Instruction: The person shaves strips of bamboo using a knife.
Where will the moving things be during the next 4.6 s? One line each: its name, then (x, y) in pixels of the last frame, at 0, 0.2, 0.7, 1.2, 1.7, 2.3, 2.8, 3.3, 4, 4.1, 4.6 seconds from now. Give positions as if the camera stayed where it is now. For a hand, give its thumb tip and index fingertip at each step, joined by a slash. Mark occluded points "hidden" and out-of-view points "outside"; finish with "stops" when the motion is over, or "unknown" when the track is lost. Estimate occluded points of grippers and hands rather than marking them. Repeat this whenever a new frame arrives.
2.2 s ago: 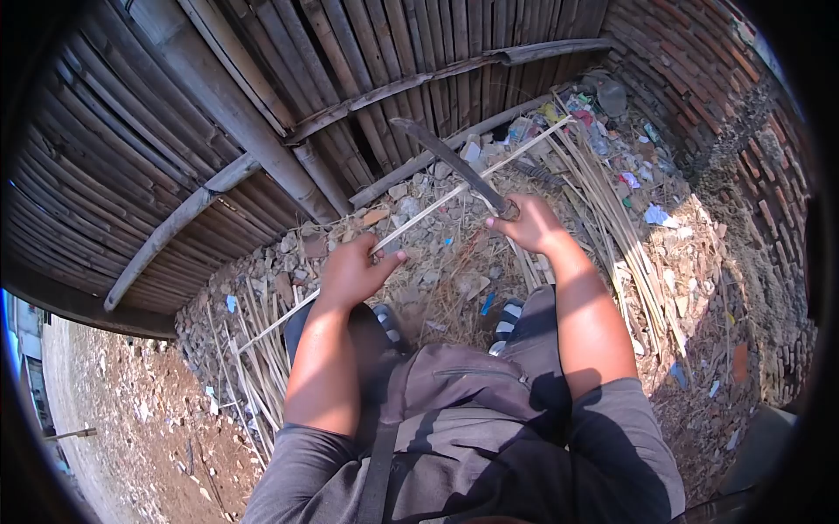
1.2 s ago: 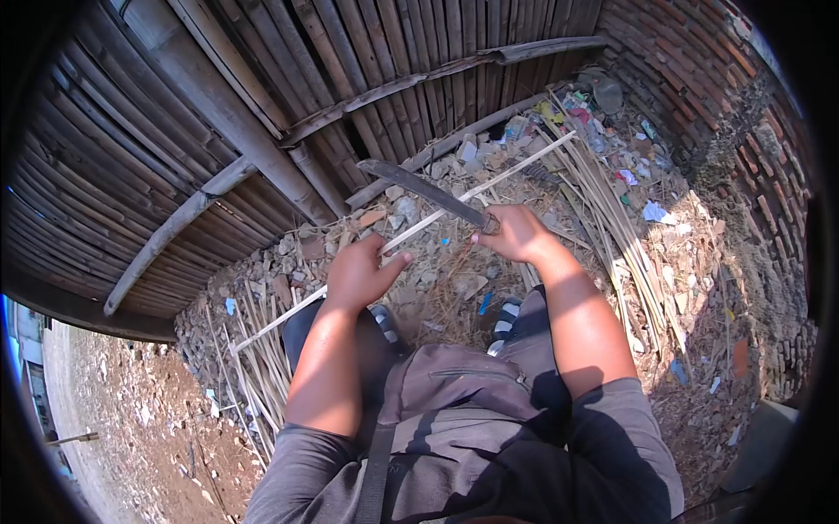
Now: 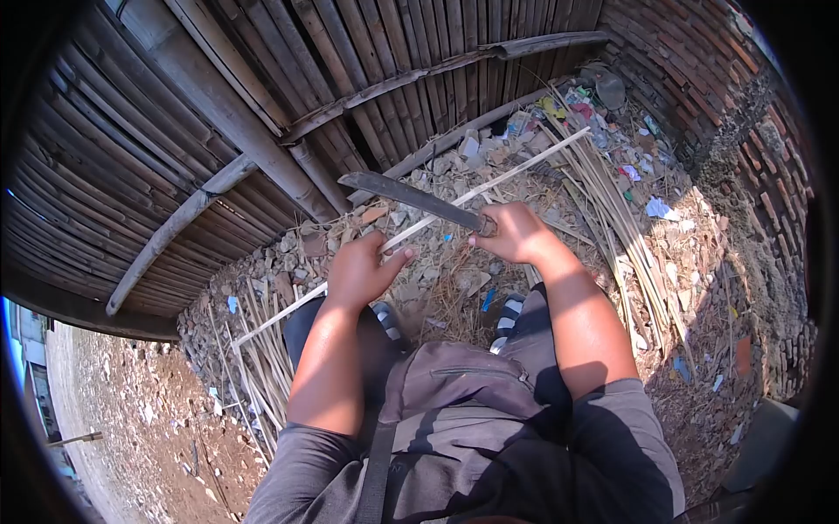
long dark knife: (422, 200) (479, 140) (411, 215) (426, 201) (474, 151) (500, 137) (484, 143) (427, 194) (432, 191) (447, 169) (438, 182)
thin pale bamboo strip: (409, 232) (395, 221) (408, 232) (406, 233) (402, 228) (402, 226) (397, 221) (403, 227) (403, 227) (401, 223) (403, 229)
left hand: (411, 253)/(380, 256) (391, 248)/(362, 254) (409, 257)/(379, 258) (413, 255)/(383, 254) (410, 251)/(380, 250) (404, 249)/(374, 248) (398, 249)/(369, 250) (406, 253)/(378, 251) stops
right hand: (474, 242)/(486, 221) (498, 206)/(513, 189) (470, 249)/(478, 228) (474, 244)/(486, 224) (496, 213)/(511, 203) (510, 203)/(526, 191) (504, 206)/(519, 191) (476, 236)/(484, 214) (478, 233)/(488, 215) (486, 224)/(497, 208) (481, 233)/(490, 213)

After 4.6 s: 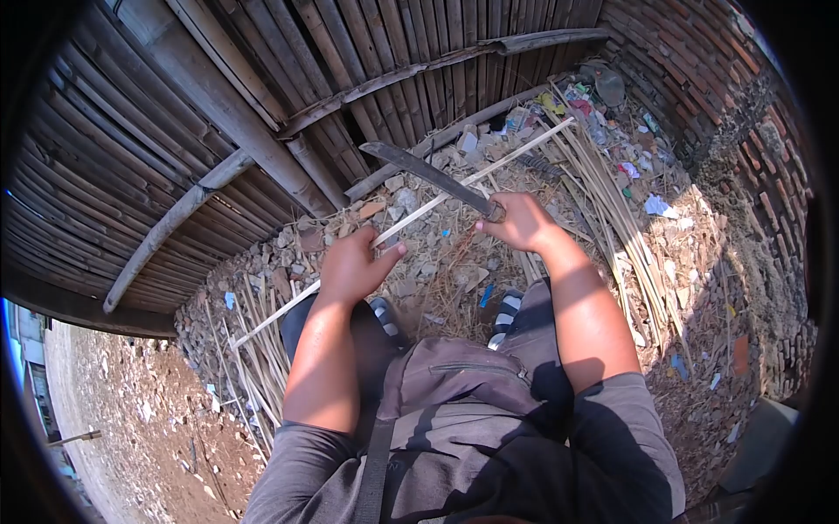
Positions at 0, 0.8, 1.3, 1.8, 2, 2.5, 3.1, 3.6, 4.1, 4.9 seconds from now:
long dark knife: (437, 177) (435, 180) (443, 172) (438, 183) (438, 183) (438, 185) (438, 189) (439, 192) (439, 190) (433, 199)

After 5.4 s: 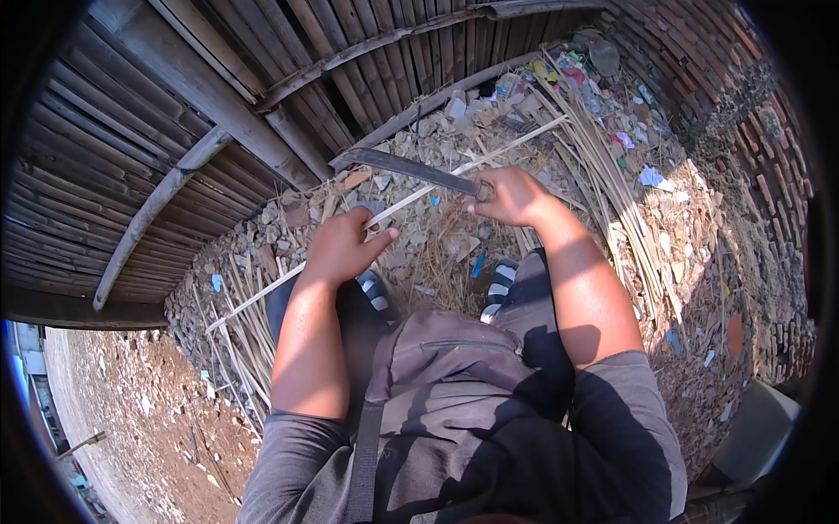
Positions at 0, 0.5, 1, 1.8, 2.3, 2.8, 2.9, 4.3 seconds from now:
long dark knife: (419, 170) (419, 172) (420, 175) (422, 174) (422, 175) (423, 175) (422, 175) (416, 193)
thin pale bamboo strip: (388, 212) (388, 216) (387, 217) (386, 220) (385, 220) (385, 221) (385, 221) (382, 229)

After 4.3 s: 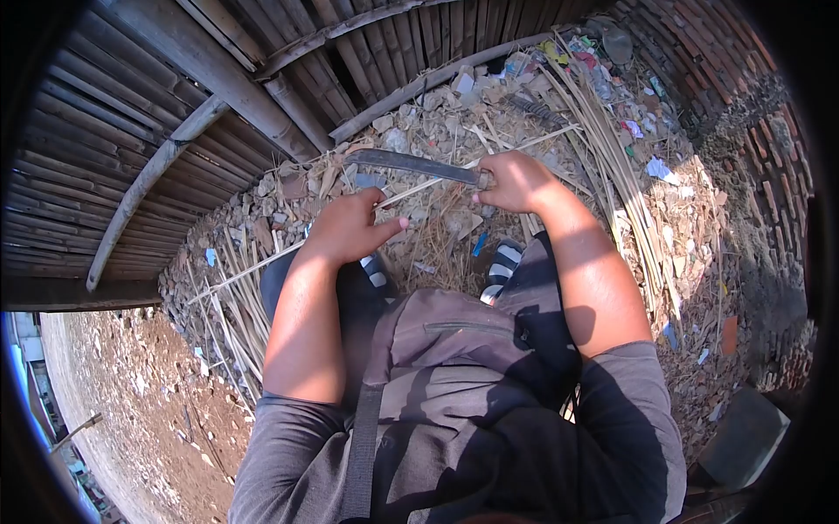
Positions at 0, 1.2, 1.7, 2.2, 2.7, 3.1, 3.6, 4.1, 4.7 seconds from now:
long dark knife: (422, 166) (411, 164) (418, 138) (432, 110) (417, 121) (415, 131) (458, 93) (447, 90) (408, 136)
thin pale bamboo strip: (385, 203) (382, 191) (383, 173) (376, 165) (382, 163) (386, 164) stops
left hand: (406, 225)/(378, 201) (398, 208)/(365, 191) (387, 192)/(357, 181) (383, 187)/(354, 176) (389, 186)/(359, 174) stops
right hand: (477, 202)/(483, 176) (471, 196)/(480, 174) (476, 181)/(486, 157) (478, 170)/(487, 148) (471, 175)/(483, 155) (473, 179)/(479, 154) (495, 158)/(505, 137) (490, 154)/(506, 136) (470, 176)/(479, 153)

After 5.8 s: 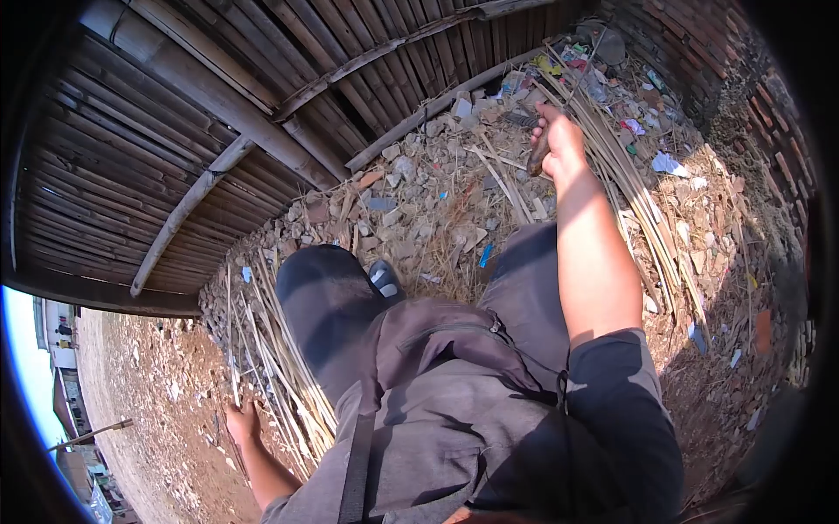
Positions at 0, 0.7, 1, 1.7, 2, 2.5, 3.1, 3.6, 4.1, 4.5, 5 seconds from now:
long dark knife: (572, 94) (584, 84) (616, 166) (620, 249) (622, 262) (667, 263) (590, 216) (590, 228) (602, 231) (623, 199) (731, 125)
greenish bamboo strip with pale inner side: hidden hidden (631, 172) (631, 172) (631, 172) (631, 172) (631, 172) (588, 159) (589, 166) (583, 145) (519, 123)
left hand: (251, 401)/(235, 405) (336, 412)/(318, 405) (327, 397)/(312, 393) (318, 386)/(308, 386) (318, 376)/(310, 377) (319, 366)/(317, 368) (307, 391)/(305, 395) (316, 379)/(313, 384) (319, 372)/(320, 377) (283, 330)/(287, 330) (380, 199)/(355, 156)
right hand: (537, 103)/(540, 108) (545, 104)/(555, 111) (596, 203)/(603, 204) (616, 285)/(622, 282) (619, 301)/(623, 299) (656, 294)/(666, 291) (602, 248)/(611, 237) (600, 259)/(607, 253) (615, 263)/(625, 255) (631, 244)/(636, 239) (694, 208)/(698, 196)

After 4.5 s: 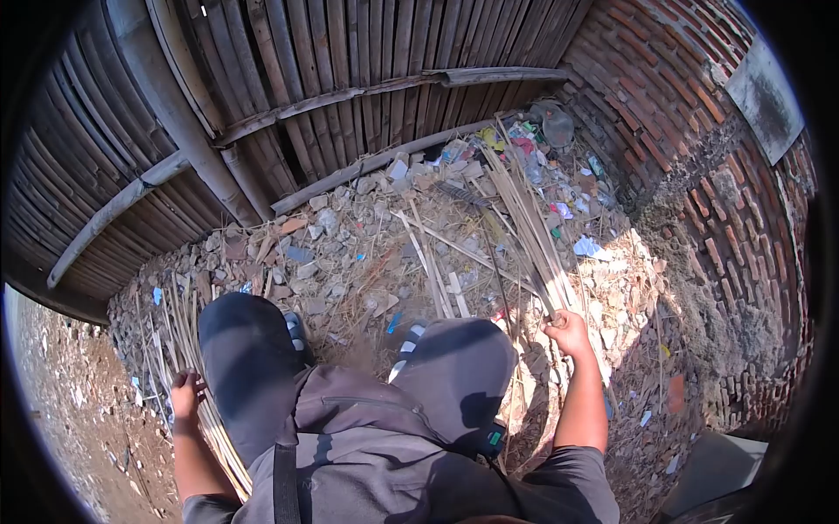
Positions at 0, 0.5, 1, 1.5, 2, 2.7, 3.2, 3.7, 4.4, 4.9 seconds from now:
long dark knife: (540, 288) (668, 252) (643, 197) (320, 174) (338, 199) (328, 198) (350, 181) (419, 152) (418, 141) (333, 188)
greenish bamboo strip with pale inner side: (516, 269) (462, 249) (294, 243) (276, 198) (313, 193) (307, 202) (305, 203) (299, 208) (304, 212) (298, 212)
left hand: (191, 370)/(194, 371) (305, 274)/(287, 224) (286, 254)/(281, 244) (277, 239)/(265, 242) (300, 236)/(283, 239) (297, 247)/(281, 252) (303, 263)/(281, 258) (299, 264)/(277, 260) (289, 253)/(274, 257) (296, 258)/(275, 257)
right hand: (542, 330)/(547, 325) (611, 322)/(617, 310) (592, 262)/(594, 237) (355, 228)/(375, 208) (379, 242)/(390, 223) (360, 256)/(375, 234) (371, 248)/(386, 226) (400, 218)/(415, 213) (417, 215)/(438, 202) (372, 240)/(387, 220)

